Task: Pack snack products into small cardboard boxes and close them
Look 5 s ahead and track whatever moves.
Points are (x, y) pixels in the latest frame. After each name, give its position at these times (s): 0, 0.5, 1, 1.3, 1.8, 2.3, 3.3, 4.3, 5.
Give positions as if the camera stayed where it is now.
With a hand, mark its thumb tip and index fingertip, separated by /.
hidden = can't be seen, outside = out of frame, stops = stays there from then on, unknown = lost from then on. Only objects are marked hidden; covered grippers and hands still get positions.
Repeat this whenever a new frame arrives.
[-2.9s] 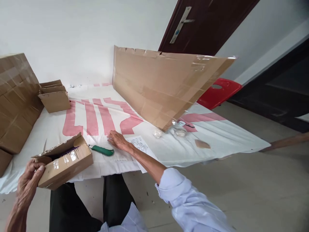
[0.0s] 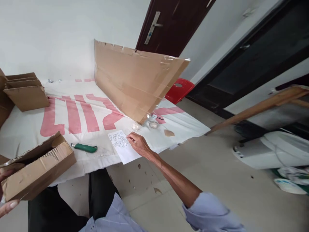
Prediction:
small cardboard box: hidden (42, 173) (43, 181) (47, 187) (51, 176) (48, 173) (55, 174) (55, 174) (58, 167)
purple packet: hidden (52, 174) (52, 174) (52, 174) (55, 172) (44, 167) (9, 132) (16, 119) (65, 130)
right hand: (128, 138)/(126, 141) (83, 156)/(78, 154) (73, 179)/(66, 182) (63, 197)/(69, 199) (65, 165)/(64, 167) (55, 158)/(56, 162) (26, 120)/(34, 106) (32, 117)/(32, 109) (71, 132)/(74, 123)

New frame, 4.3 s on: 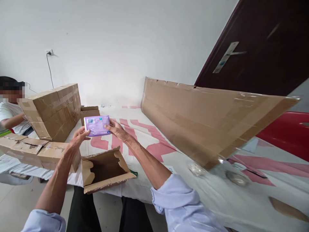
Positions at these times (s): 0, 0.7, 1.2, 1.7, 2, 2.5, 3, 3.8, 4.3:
small cardboard box: (106, 171) (105, 170) (101, 137) (87, 126) (89, 126) (92, 119) (90, 123) stops
purple packet: (97, 126) (115, 141) (121, 132) (100, 122) (102, 120) stops
small cardboard box: (56, 155) (56, 155) (56, 155) (56, 155) (56, 155) (56, 155) (56, 155) (102, 158) (102, 162)
left hand: (91, 130)/(93, 129) (96, 190)/(103, 178) (87, 147)/(93, 145) (78, 133)/(80, 130) (85, 130)/(86, 127) (92, 123)/(89, 121) (79, 136)/(83, 122) (103, 170)/(106, 149) (88, 181)/(90, 159)
right hand: (103, 126)/(101, 121) (119, 144)/(122, 139) (117, 136)/(118, 131) (99, 125)/(101, 119) (109, 136)/(109, 132) (133, 174)/(130, 168) (138, 169)/(137, 167) (132, 164)/(132, 159) (121, 165)/(120, 156)

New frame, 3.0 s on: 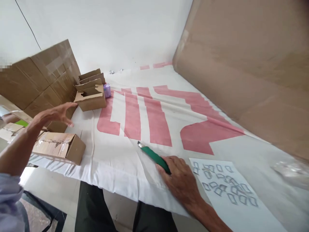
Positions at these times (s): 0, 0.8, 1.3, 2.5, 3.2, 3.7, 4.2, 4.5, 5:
green utility knife: (154, 157) (154, 157) (154, 157) (154, 157) (153, 152) (95, 175) (88, 166) (92, 165) (129, 155)
small cardboard box: (60, 148) (101, 162) (106, 164) (102, 178) (101, 179) (100, 181) (100, 182) (102, 181) (102, 179)
left hand: (73, 124)/(77, 104) (106, 173)/(108, 142) (89, 181)/(90, 152) (85, 199)/(78, 167) (85, 187)/(85, 169) (86, 188)/(85, 165) (87, 188)/(85, 165) (85, 186)/(85, 165) (84, 186)/(85, 162)
right hand: (159, 164)/(158, 160) (151, 163)/(151, 153) (131, 171)/(131, 153) (129, 174)/(130, 164) (160, 159)/(154, 153) (96, 174)/(94, 172) (92, 166)/(96, 164) (99, 163)/(102, 162) (130, 156)/(135, 154)

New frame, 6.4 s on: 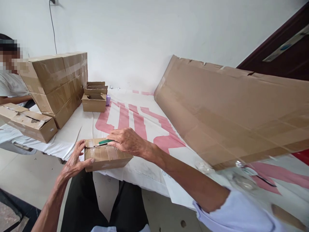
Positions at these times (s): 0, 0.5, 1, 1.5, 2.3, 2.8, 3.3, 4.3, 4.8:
green utility knife: (106, 142) (102, 147) (133, 144) (134, 152) stops
pink packet with white lid: hidden hidden hidden hidden (104, 153) (104, 153) (104, 149) (104, 128) (104, 106)
left hand: (93, 158)/(92, 143) (94, 160)/(92, 144) (87, 147)/(92, 142) (85, 142)/(90, 139) (94, 167)/(88, 133) (94, 170)/(90, 134) (92, 167)/(90, 134) (97, 136)/(89, 118) (95, 120)/(89, 97)
right hand: (108, 142)/(109, 142) (105, 146)/(107, 146) (134, 145)/(132, 143) (125, 148)/(123, 146) (112, 156)/(113, 152) (112, 158)/(106, 149) (110, 154)/(100, 140) (123, 133)/(114, 117) (117, 112)/(115, 105)

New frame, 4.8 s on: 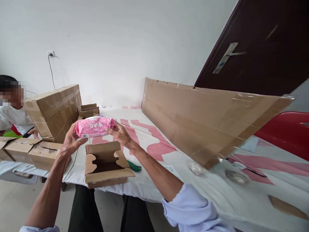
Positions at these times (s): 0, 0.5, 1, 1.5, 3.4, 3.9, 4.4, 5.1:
pink packet with white lid: (95, 127) (97, 136) (97, 118) (103, 117) hidden (94, 121) stops
left hand: (89, 138)/(83, 122) (93, 143)/(92, 132) (92, 129)/(86, 113) (99, 123)/(95, 113) unknown
right hand: (104, 130)/(104, 125) (102, 135)/(107, 137) (107, 125)/(106, 112) (111, 125)/(110, 112) (131, 165)/(129, 161) stops

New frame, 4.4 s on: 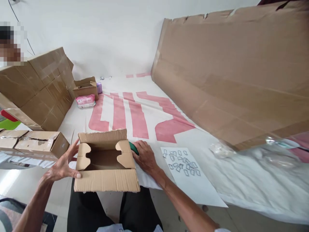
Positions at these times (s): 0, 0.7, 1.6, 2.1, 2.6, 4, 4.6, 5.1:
small cardboard box: (105, 161) (105, 155) (93, 134) (85, 117) (80, 104) (77, 106) stops
small cardboard box: (42, 144) (42, 144) (42, 144) (42, 144) (42, 144) (94, 150) (99, 150) (95, 157)
left hand: (80, 174)/(78, 138) (75, 166)/(73, 142) (84, 150)/(80, 133) unknown
right hand: (131, 149)/(130, 146) (131, 149)/(131, 146) (131, 148)/(130, 146) (132, 148)/(129, 145) (132, 147)/(130, 145) (131, 148)/(130, 146) (123, 148)/(121, 139) (102, 159)/(97, 152)

